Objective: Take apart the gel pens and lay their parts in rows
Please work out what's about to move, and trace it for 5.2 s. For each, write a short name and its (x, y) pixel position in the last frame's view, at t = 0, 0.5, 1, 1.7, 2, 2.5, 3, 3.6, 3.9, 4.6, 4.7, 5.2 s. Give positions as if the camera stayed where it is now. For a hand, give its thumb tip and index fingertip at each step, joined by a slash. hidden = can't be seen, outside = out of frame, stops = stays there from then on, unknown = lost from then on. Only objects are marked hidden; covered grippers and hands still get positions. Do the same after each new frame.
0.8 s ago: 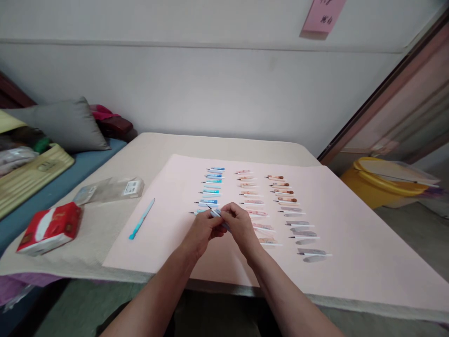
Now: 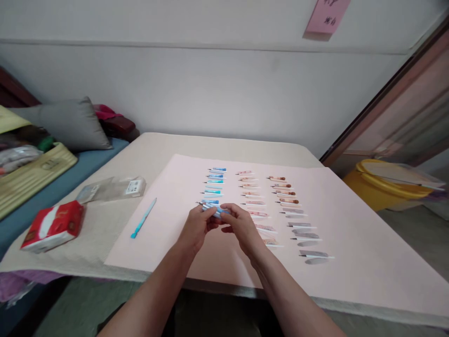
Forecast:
blue gel pen parts: (215, 210) (211, 210) (202, 221) (205, 224) (207, 227) (203, 227) stops
turquoise gel pen: (143, 219) (143, 219) (143, 219) (143, 219) (143, 219) (143, 219) (176, 208) (213, 224) (211, 217) stops
left hand: (217, 207)/(219, 207) (213, 206)/(214, 206) (169, 191)/(167, 190) (200, 225)/(204, 226) (199, 224)/(204, 227) (175, 212)/(177, 210) (179, 205)/(176, 208) (201, 200)/(204, 196) (205, 201)/(208, 202) (209, 205)/(212, 205) (210, 206)/(212, 207) (209, 205)/(208, 205)
right hand: (222, 213)/(220, 207) (221, 213)/(223, 209) (212, 224)/(214, 220) (211, 227)/(209, 225) (216, 222)/(215, 218) (224, 212)/(223, 214) (222, 213)/(220, 216) (213, 217)/(206, 222) (211, 217)/(211, 228) (211, 216)/(210, 228) (211, 217)/(212, 230) (212, 217)/(216, 231)

